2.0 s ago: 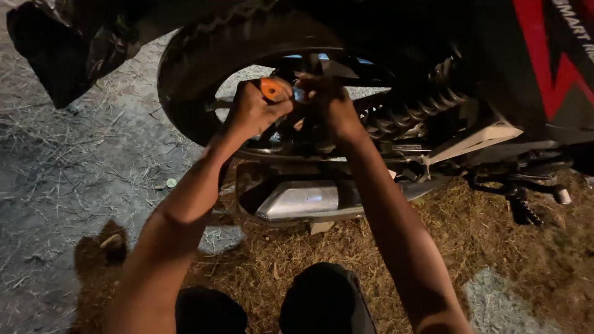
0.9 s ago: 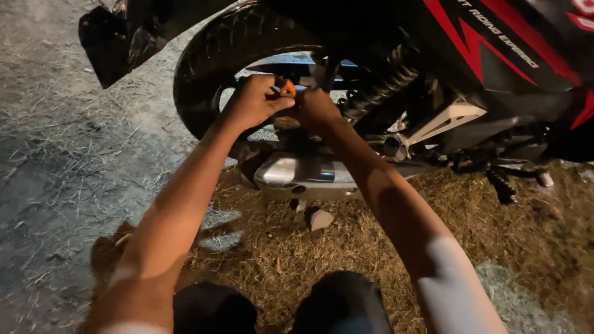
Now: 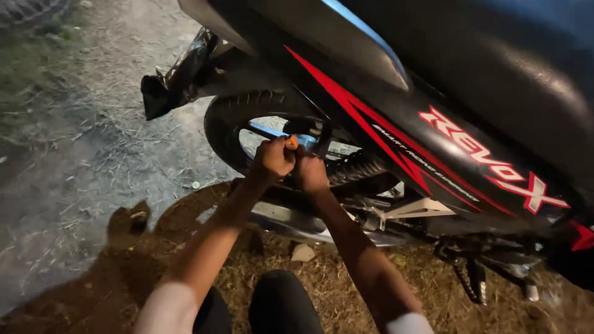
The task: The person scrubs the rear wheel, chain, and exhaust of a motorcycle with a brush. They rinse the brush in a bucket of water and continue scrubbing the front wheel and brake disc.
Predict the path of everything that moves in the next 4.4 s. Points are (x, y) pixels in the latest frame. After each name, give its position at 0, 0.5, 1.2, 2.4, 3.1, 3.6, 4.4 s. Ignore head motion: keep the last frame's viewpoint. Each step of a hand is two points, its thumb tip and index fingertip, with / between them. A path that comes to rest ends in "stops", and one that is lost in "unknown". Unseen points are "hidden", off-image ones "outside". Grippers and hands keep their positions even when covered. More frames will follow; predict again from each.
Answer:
paintbrush with orange-tipped handle: (291, 146) (296, 151) (302, 139) (289, 152) (278, 146) hidden hidden
left hand: (290, 155)/(284, 151) (296, 159)/(293, 148) (305, 143)/(297, 133) (292, 151)/(292, 141) (280, 150)/(280, 142) (277, 150)/(275, 146) (276, 158)/(273, 152)
right hand: (293, 161)/(297, 148) (298, 165)/(299, 149) (342, 175)/(347, 170) (386, 189)/(392, 186) (389, 199)/(396, 192) (387, 206)/(394, 197) (339, 167)/(341, 157)

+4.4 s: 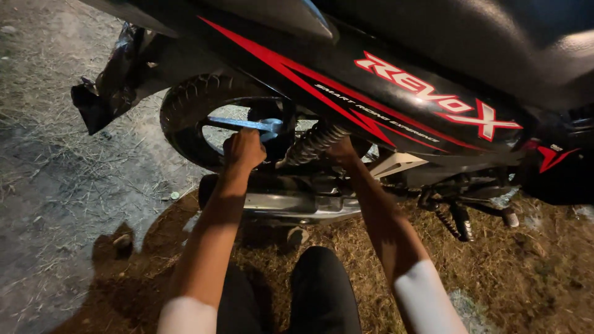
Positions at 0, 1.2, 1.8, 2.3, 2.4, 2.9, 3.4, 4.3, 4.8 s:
paintbrush with orange-tipped handle: hidden hidden (281, 129) (287, 132) (279, 130) (270, 121) (274, 110) (271, 145) (295, 163)
left hand: (259, 146)/(255, 141) (289, 143)/(291, 125) (276, 138)/(279, 131) (281, 143)/(283, 134) (280, 145)/(280, 130) (280, 133)/(278, 134) (289, 111)/(284, 105) (281, 144)/(281, 139) (289, 173)/(302, 163)
right hand: (320, 139)/(320, 129) (317, 137)/(314, 130) (312, 129)/(307, 122) (320, 142)/(314, 135) (320, 145)/(320, 138) (317, 142)/(318, 133) (336, 140)/(322, 125) (324, 138)/(317, 121) (322, 137)/(311, 122)

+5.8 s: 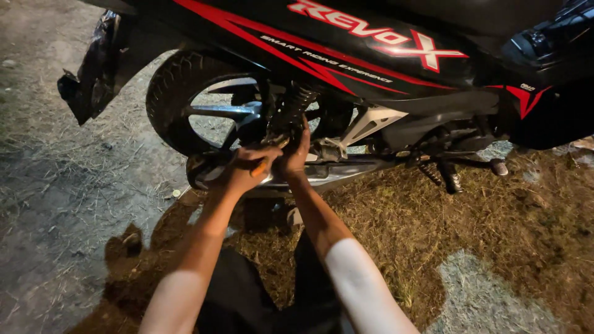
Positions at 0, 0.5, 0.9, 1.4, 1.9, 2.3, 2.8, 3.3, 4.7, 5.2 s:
paintbrush with orange-tipped handle: (272, 152) (295, 140) (230, 123) (240, 83) (243, 79) (234, 101) (252, 78) (240, 83) (228, 120) (222, 123)
left hand: (269, 160)/(277, 154) (290, 148)/(304, 138) (240, 126)/(241, 121) (253, 78)/(255, 84) (236, 66)/(247, 67) (248, 97)/(242, 102) (256, 68)/(268, 73) (245, 77)/(256, 89) (233, 113)/(231, 111) (231, 117)/(226, 115)
right hand: (308, 130)/(301, 111) (288, 131)/(289, 123) (308, 127)/(303, 111) (308, 126)/(306, 113) (308, 126)/(309, 111) (310, 127)/(311, 113) (311, 125)/(311, 112) (308, 124)/(312, 109) (299, 126)/(299, 108) (292, 129)/(295, 116)

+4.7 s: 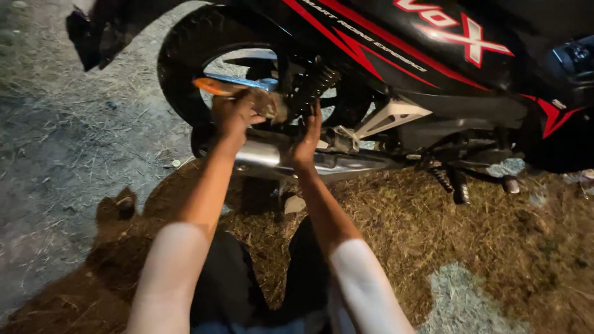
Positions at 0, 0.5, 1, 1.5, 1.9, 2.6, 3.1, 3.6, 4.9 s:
paintbrush with orange-tipped handle: (243, 96) (237, 97) (205, 96) (209, 107) (180, 78) hidden hidden hidden hidden
left hand: (249, 89)/(247, 87) (247, 92)/(243, 89) (208, 90)/(202, 89) (206, 105)/(217, 111) (169, 46)/(167, 62) unknown
right hand: (313, 115)/(316, 96) (306, 118)/(311, 105) (271, 100)/(267, 105) (273, 94)/(272, 90) (280, 60)/(285, 67) outside unknown

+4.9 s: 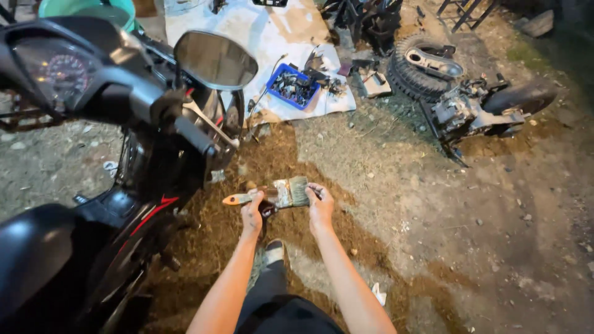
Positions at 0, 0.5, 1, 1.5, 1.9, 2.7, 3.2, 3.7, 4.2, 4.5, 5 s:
paintbrush with orange-tipped handle: (268, 195) (273, 141) (280, 92) (284, 56) (276, 28) outside outside outside outside outside outside
left hand: (261, 192)/(265, 187) (265, 140)/(271, 137) (274, 88)/(275, 87) (279, 50)/(280, 49) (270, 25)/(272, 25) outside outside outside outside outside outside
right hand: (309, 188)/(309, 184) (308, 131)/(308, 130) (310, 80)/(308, 81) (308, 45)/(307, 46) (299, 19)/(298, 20) outside outside outside outside outside outside

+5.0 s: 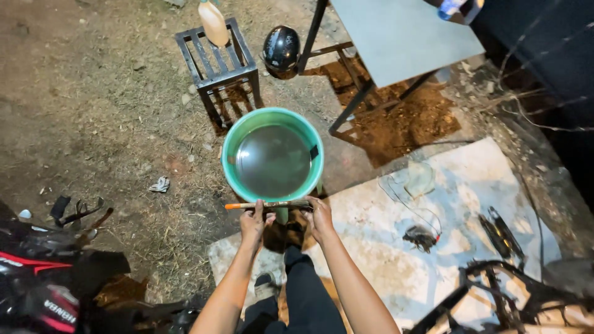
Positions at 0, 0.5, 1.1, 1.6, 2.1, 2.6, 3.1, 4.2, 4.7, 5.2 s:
paintbrush with orange-tipped handle: (269, 205) (275, 179) (266, 179) (277, 170) (272, 177) (293, 174) (285, 181) (279, 196) (269, 222) (258, 228)
left hand: (259, 201)/(266, 204) (265, 170)/(271, 183) (262, 171)/(266, 178) (272, 172)/(267, 166) (272, 179)/(267, 173) (296, 177)/(294, 173) (285, 182)/(280, 179) (274, 201)/(267, 197) (258, 229)/(253, 226) (247, 240)/(241, 234)
right hand: (309, 199)/(304, 196) (299, 177)/(298, 176) (288, 181)/(290, 177) (304, 177)/(304, 176) (294, 187)/(296, 185) (307, 168)/(294, 174) (307, 187)/(307, 183) (300, 194)/(295, 196) (296, 214)/(297, 212) (288, 218)/(287, 216)

